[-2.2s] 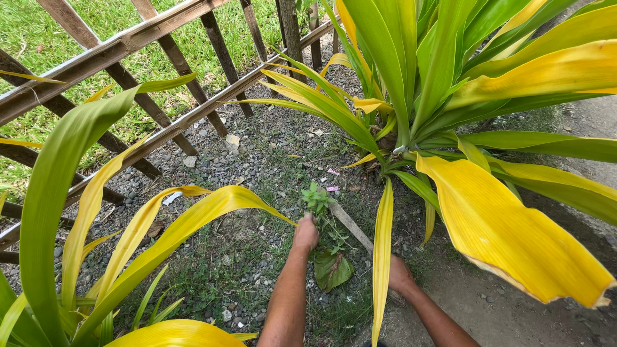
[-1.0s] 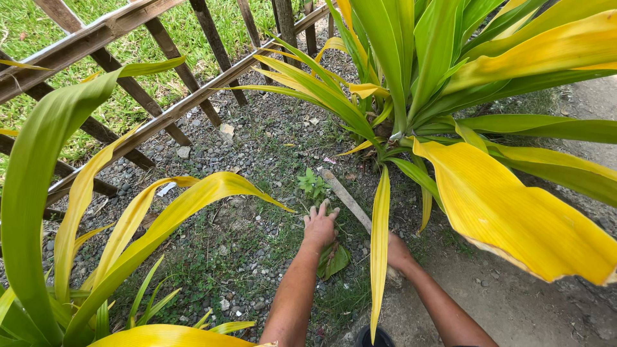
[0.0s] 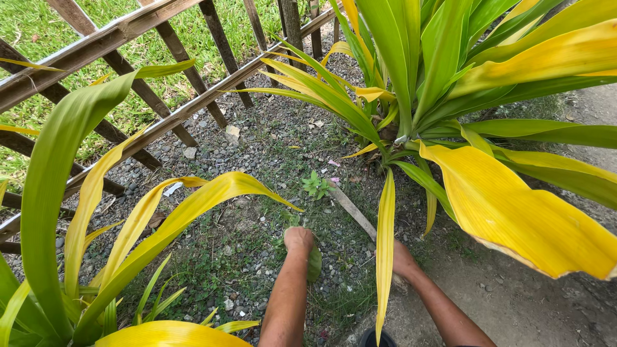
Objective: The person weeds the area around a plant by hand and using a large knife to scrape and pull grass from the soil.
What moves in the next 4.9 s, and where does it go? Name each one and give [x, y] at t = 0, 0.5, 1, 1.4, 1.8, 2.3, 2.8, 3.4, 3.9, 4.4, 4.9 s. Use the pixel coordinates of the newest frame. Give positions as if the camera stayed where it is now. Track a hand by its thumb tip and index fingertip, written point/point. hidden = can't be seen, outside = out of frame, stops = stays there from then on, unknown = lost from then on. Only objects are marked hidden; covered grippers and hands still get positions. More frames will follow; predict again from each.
large knife with wooden handle: [366, 227] [364, 227] [365, 228] [363, 227] [363, 227] [372, 217] [366, 232] [379, 221] [371, 215] [369, 219] [369, 205]
bunch of green weeds and grass: [315, 185] [315, 185] [315, 185] [315, 185] [315, 185] [315, 185] [297, 210] [312, 197] [309, 225] [325, 207] [310, 186]
left hand: [307, 237]/[305, 239] [312, 225]/[312, 223] [313, 224]/[313, 220] [313, 225]/[313, 221] [312, 226]/[312, 223] [310, 219]/[312, 214] [309, 211]/[308, 196] [312, 181]/[315, 184] [322, 230]/[319, 221] [326, 216]/[321, 215] [306, 193]/[304, 193]
right hand: [378, 248]/[378, 244] [372, 251]/[378, 240] [370, 250]/[376, 250] [370, 250]/[376, 245] [369, 249]/[375, 243] [387, 240]/[385, 234] [381, 250]/[381, 251] [399, 252]/[395, 238] [381, 242]/[381, 228] [379, 243]/[379, 233] [384, 237]/[388, 230]

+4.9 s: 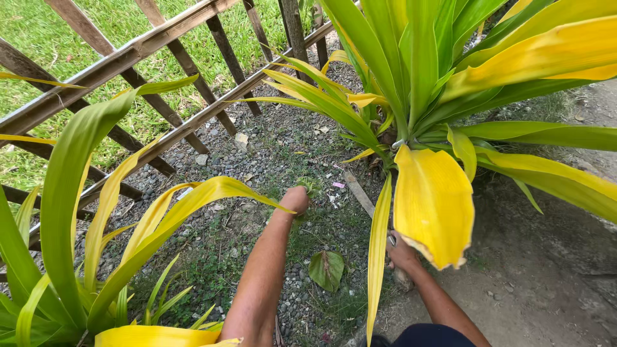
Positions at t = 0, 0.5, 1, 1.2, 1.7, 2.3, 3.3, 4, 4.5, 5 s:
large knife with wooden handle: [369, 209] [384, 239] [368, 206] [368, 206] [368, 206] [362, 224] [373, 223] [336, 222] [336, 228] [317, 224]
bunch of green weeds and grass: [307, 191] [321, 186] [326, 161] [320, 151] [302, 144] [300, 166] [288, 158] [304, 159] [295, 172] [273, 149]
left hand: [305, 198]/[304, 197] [320, 197]/[320, 194] [327, 171]/[325, 171] [318, 161]/[320, 163] [298, 158]/[300, 157] [298, 183]/[300, 181] [293, 165]/[293, 167] [303, 176]/[311, 166] [300, 186]/[295, 182] [278, 148]/[277, 152]
right hand: [383, 241]/[387, 234] [388, 244]/[390, 219] [382, 266]/[393, 245] [367, 277]/[382, 260] [357, 277]/[373, 267] [357, 252]/[368, 243] [369, 235]/[381, 224] [332, 217]/[338, 211] [329, 227]/[336, 218] [310, 215]/[316, 208]

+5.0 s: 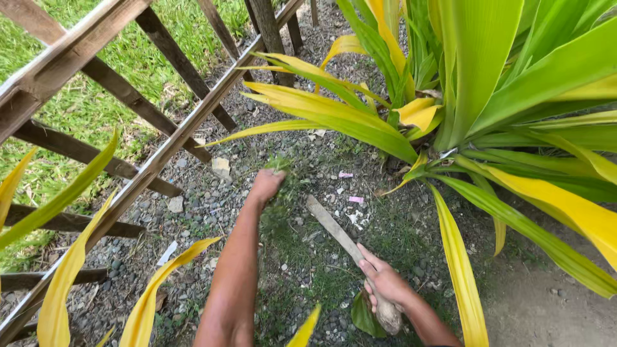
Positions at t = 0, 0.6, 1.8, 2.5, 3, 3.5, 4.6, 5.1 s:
large knife with wooden handle: [355, 254] [360, 246] [361, 255] [415, 261] [434, 276] [398, 242] [391, 246] [387, 238]
bunch of green weeds and grass: [280, 175] [296, 181] [290, 172] [329, 172] [348, 188] [329, 162] [292, 158] [325, 169]
left hand: [284, 171]/[283, 175] [297, 194]/[295, 182] [293, 186]/[291, 178] [337, 176]/[340, 165] [352, 200]/[351, 199] [339, 165]/[341, 158] [300, 170]/[291, 171] [333, 167]/[334, 159]
right hand: [361, 263]/[360, 246] [372, 272]/[373, 250] [379, 281]/[377, 260] [427, 304]/[430, 284] [451, 309]/[462, 288] [403, 263]/[410, 245] [394, 266]/[398, 245] [390, 250]/[395, 232]

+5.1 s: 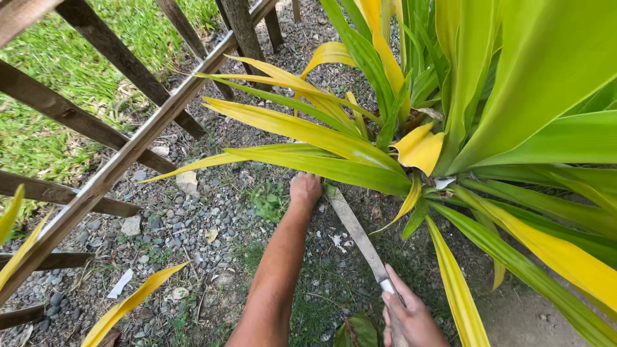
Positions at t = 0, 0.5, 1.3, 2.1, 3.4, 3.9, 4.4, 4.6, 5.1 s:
large knife with wooden handle: [376, 264] [373, 232] [374, 240] [342, 268] [330, 271] [296, 261] [299, 232] [277, 219] [329, 197]
bunch of green weeds and grass: [307, 183] hidden hidden [316, 214] [249, 203] [229, 206] [203, 203] [195, 204] [278, 190]
left hand: [316, 182]/[316, 172] [312, 183]/[313, 179] [327, 155]/[330, 143] [323, 225]/[318, 220] [247, 200]/[248, 201] [233, 193]/[235, 178] [210, 206]/[207, 205] [205, 205]/[202, 203] [283, 192]/[283, 180]
right hand: [382, 292]/[386, 266] [373, 250]/[381, 232] [381, 281]/[384, 256] [352, 298]/[353, 272] [344, 309]/[348, 279] [303, 277]/[304, 252] [313, 260]/[313, 231] [294, 245]/[291, 215] [339, 220]/[336, 185]

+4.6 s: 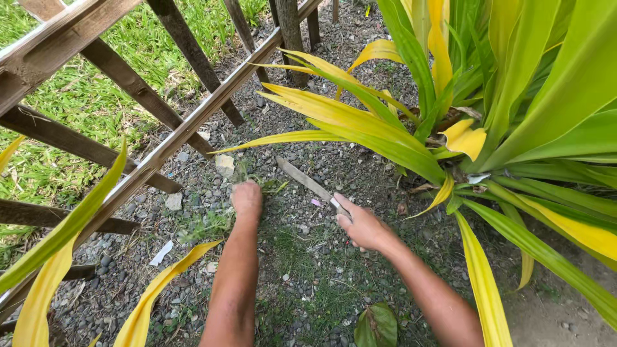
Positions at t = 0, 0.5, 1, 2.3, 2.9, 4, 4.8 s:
large knife with wooden handle: [326, 196] [380, 177] [381, 211] [371, 209] [519, 299] [557, 316] [564, 320]
bunch of green weeds and grass: [243, 181] [319, 177] [314, 164] [320, 170] [367, 195] [392, 241] [415, 250]
left hand: [252, 183]/[248, 182] [325, 179]/[325, 169] [311, 164]/[308, 166] [317, 176]/[316, 176] [362, 204]/[358, 200] [418, 245]/[413, 241] [432, 270]/[431, 253]
right hand: [340, 220]/[338, 194] [389, 197]/[387, 168] [388, 247]/[395, 222] [388, 222]/[376, 204] [549, 276]/[529, 293] [585, 305]/[564, 320] [583, 315]/[583, 324]

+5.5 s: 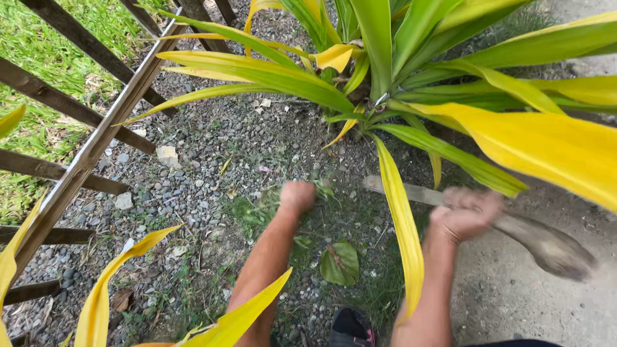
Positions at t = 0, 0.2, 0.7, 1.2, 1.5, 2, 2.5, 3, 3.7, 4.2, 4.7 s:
large knife with wooden handle: [468, 208] [432, 215] [405, 212] [399, 216] [357, 205] [353, 213] [366, 210] [369, 203] [361, 193] [355, 191] [320, 177]
bunch of green weeds and grass: [310, 195] [275, 156] [296, 190] [278, 168] [252, 191] [262, 209] [278, 194] [281, 187] [236, 165] [254, 169] [238, 131]
left hand: [309, 196]/[306, 196] [273, 167]/[272, 165] [304, 204]/[297, 192] [277, 179]/[277, 179] [247, 195]/[246, 190] [268, 215]/[258, 216] [281, 196]/[277, 190] [279, 198]/[277, 197] [233, 172]/[228, 170] [260, 177]/[260, 173] [236, 141]/[237, 143]
right hand: [477, 190]/[467, 210] [458, 200]/[443, 217] [419, 192]/[409, 208] [418, 198]/[404, 213] [363, 181]/[359, 203] [360, 186]/[358, 205] [374, 189]/[370, 208] [379, 184]/[377, 202] [371, 174]/[364, 192] [365, 172]/[359, 192] [321, 156]/[321, 176]

